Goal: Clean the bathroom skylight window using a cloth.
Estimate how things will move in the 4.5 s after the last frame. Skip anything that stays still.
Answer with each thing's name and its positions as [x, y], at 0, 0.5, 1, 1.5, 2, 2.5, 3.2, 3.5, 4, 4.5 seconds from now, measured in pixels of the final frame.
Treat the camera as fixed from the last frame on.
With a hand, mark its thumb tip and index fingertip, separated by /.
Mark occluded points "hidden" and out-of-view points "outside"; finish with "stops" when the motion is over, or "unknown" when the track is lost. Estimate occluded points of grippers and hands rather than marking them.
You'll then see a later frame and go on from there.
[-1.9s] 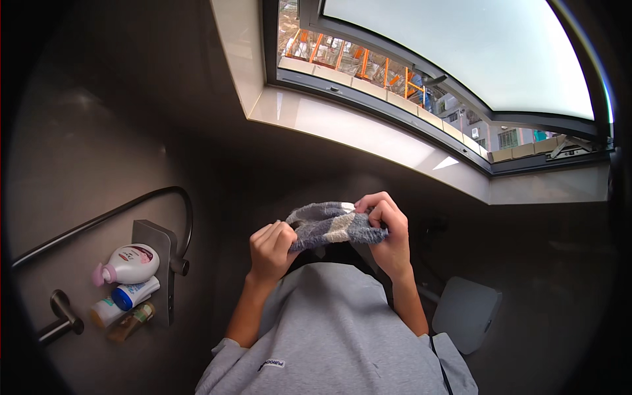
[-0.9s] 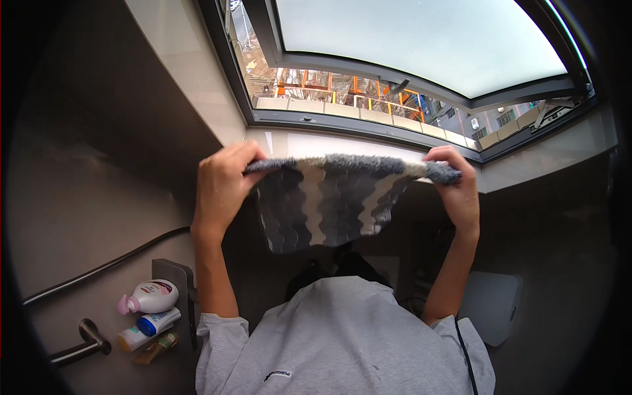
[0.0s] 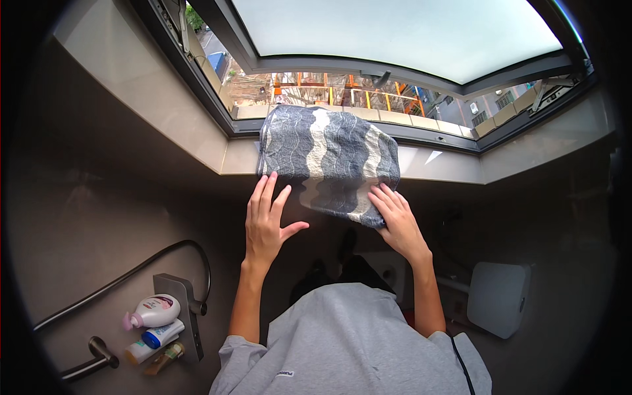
grey and white striped cloth: [331, 163] [334, 147] [337, 147] [298, 145] [302, 141] [401, 149] [285, 138] [275, 139] [275, 145] [269, 147]
left hand: [309, 221]/[290, 187] [320, 140]/[309, 115] [318, 140]/[306, 118] [285, 138]/[269, 115] [298, 141]/[279, 121] [414, 152]/[407, 125] [277, 145]/[273, 119] [269, 181]/[258, 159] [277, 198]/[263, 170] [272, 201]/[262, 169]
right hand: [379, 222]/[372, 196] [377, 145]/[384, 127] [403, 113]/[414, 102] [300, 151]/[316, 117] [312, 144]/[317, 118] [427, 139]/[432, 129] [287, 141]/[293, 115] [257, 135]/[248, 114] [251, 147]/[238, 128] [253, 147]/[241, 130]

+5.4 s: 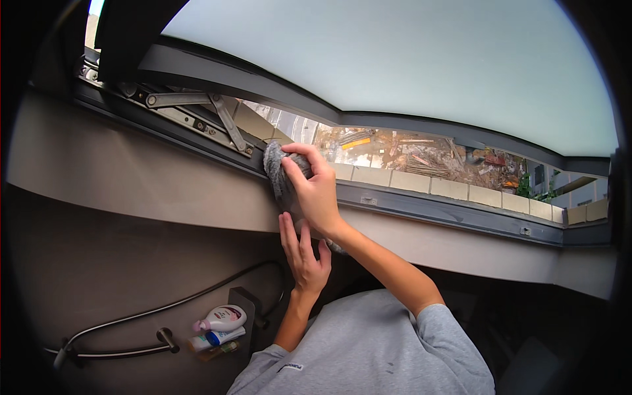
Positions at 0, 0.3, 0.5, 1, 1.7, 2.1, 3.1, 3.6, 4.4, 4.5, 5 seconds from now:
grey and white striped cloth: [288, 188] [314, 202] [292, 176] [315, 195] [461, 227] [556, 255] [556, 256] [552, 261] [550, 261] [552, 262] [535, 283]
left hand: [321, 239]/[305, 218] [327, 251]/[314, 227] [343, 250]/[320, 227] [334, 252]/[321, 230] [426, 257]/[446, 231] [495, 317]/[518, 305] [542, 281]/[556, 255] [554, 256]/[563, 222] [551, 251]/[557, 237] [550, 250]/[555, 237] [532, 290]/[542, 277]
right hand: [290, 163]/[292, 152] [298, 179]/[298, 170] [268, 181]/[267, 161] [299, 205]/[300, 179] [485, 233]/[493, 216] [551, 247]/[561, 238] [549, 293]/[559, 284] [528, 334]/[534, 328] [528, 312]/[534, 303] [530, 312]/[536, 302] [535, 307]/[533, 282]

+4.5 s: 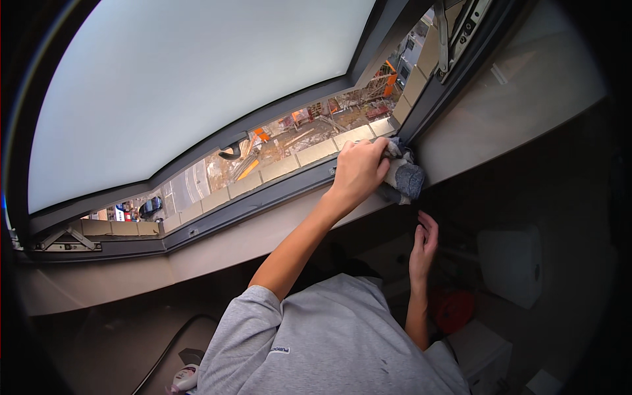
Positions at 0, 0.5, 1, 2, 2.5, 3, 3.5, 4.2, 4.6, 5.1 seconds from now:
grey and white striped cloth: [397, 172] [380, 205] [341, 228] [323, 234] [317, 253] [294, 271] [244, 304] [230, 311] [238, 312] [217, 309]
left hand: [385, 164]/[383, 149] [371, 216]/[380, 197] [312, 237]/[323, 215] [316, 238]/[314, 220] [306, 261]/[306, 240] [270, 289]/[272, 275] [246, 313]/[248, 304] [223, 316]/[217, 305] [227, 324]/[219, 319] [176, 315]/[175, 312]
right hand: [421, 226]/[423, 214] [403, 225]/[389, 204] [372, 231]/[373, 227] [356, 243]/[354, 229] [346, 251]/[326, 238] [321, 250]/[324, 242] [250, 308]/[252, 281] [236, 319]/[236, 304] [259, 321]/[255, 302] [272, 314]/[273, 301]

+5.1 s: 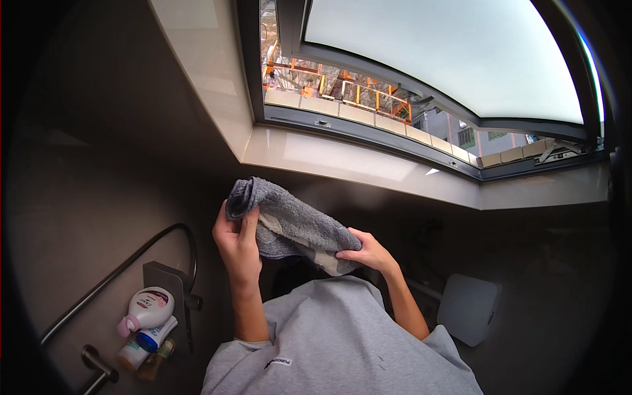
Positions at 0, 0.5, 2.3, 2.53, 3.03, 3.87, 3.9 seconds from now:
grey and white striped cloth: [294, 223] [323, 200] outside [487, 2] [406, 29] [382, 51] [385, 47]
left hand: [254, 203]/[252, 198] [265, 194]/[259, 191] outside unknown
right hand: [338, 254]/[338, 242] [401, 219]/[379, 195] outside/[533, 36] outside/[525, 28] [396, 41]/[427, 38] [371, 61]/[413, 58] [375, 56]/[418, 56]

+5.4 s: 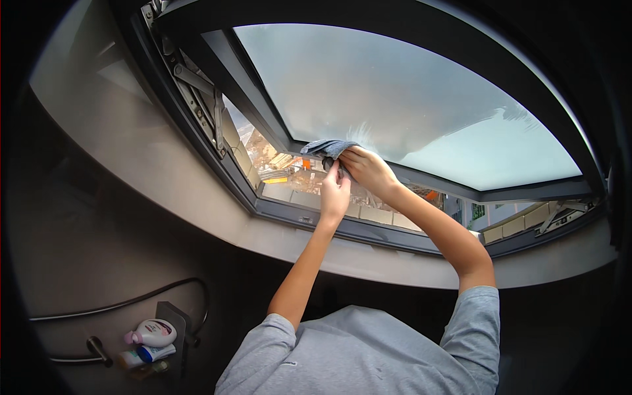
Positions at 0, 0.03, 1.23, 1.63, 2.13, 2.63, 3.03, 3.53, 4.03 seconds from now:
grey and white striped cloth: [336, 152] [340, 153] [313, 158] [368, 171] [383, 175] [382, 174] [414, 180] [415, 173] [480, 140]
left hand: [346, 174]/[337, 158] [352, 176]/[343, 160] [333, 239]/[327, 216] [279, 293]/[286, 286] [274, 287]/[284, 284] [306, 279]/[310, 275] [310, 282]/[314, 279] [320, 277]/[324, 277] [301, 275]/[306, 279]
right hand: [357, 170]/[341, 152] [364, 172]/[348, 154] [322, 157]/[309, 144] [385, 162]/[389, 162] [405, 173]/[398, 165] [404, 176]/[410, 177] [438, 189]/[427, 177] [432, 174]/[417, 164] [496, 133]/[496, 129]

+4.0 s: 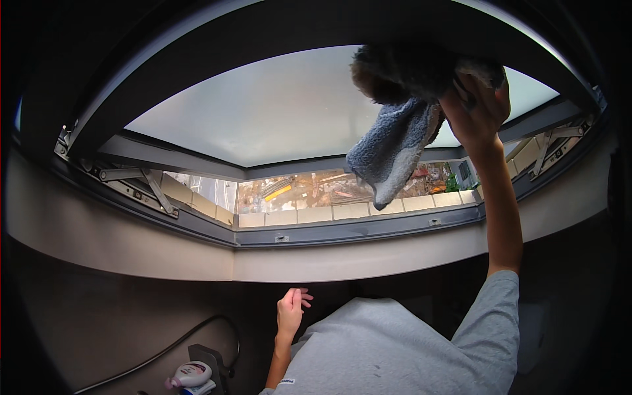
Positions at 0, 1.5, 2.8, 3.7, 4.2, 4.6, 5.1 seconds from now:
grey and white striped cloth: [407, 104] [446, 124] [496, 117] [474, 116] [425, 145] [412, 149] [407, 113]
left hand: [298, 290]/[306, 291] [289, 284]/[297, 286] [288, 283]/[296, 286] [289, 286]/[298, 285] [290, 284]/[297, 284] [291, 282]/[296, 281] [311, 287]/[317, 285]
right hand: [426, 86]/[422, 82] [446, 116]/[447, 110] [516, 101]/[521, 86] [432, 110]/[454, 95] [450, 140]/[462, 146] [452, 142]/[446, 145] [381, 120]/[413, 97]

